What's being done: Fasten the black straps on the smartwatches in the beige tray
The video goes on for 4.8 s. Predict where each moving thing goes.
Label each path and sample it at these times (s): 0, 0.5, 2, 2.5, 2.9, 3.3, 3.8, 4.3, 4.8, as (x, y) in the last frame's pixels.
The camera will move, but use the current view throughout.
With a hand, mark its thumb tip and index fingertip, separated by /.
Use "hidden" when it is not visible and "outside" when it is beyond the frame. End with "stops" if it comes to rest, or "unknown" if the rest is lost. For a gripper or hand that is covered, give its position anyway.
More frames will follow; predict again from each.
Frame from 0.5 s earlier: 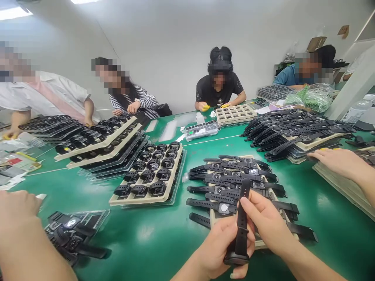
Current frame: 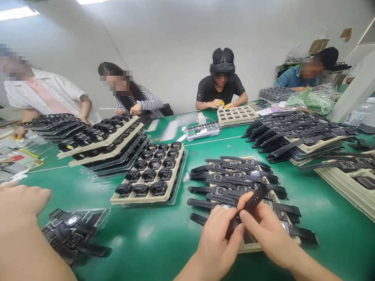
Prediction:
black smartwatch with strap: (236, 222) (237, 217) (225, 218) (231, 214) (234, 215) (235, 221) (240, 220) (243, 221) (239, 219)
left hand: (241, 225)/(246, 214) (235, 227)/(243, 221) (220, 213)/(216, 198) (232, 222)/(225, 202) (234, 217)/(233, 208) (244, 234)/(239, 207) (245, 232)/(244, 213) (245, 235)/(245, 219) (242, 231)/(240, 215)
right hand: (241, 212)/(237, 210) (245, 212)/(231, 205) (236, 222)/(226, 199) (236, 213)/(228, 202) (241, 210)/(235, 204) (245, 215)/(232, 202) (252, 214)/(242, 212) (260, 212)/(251, 208) (252, 217)/(242, 218)

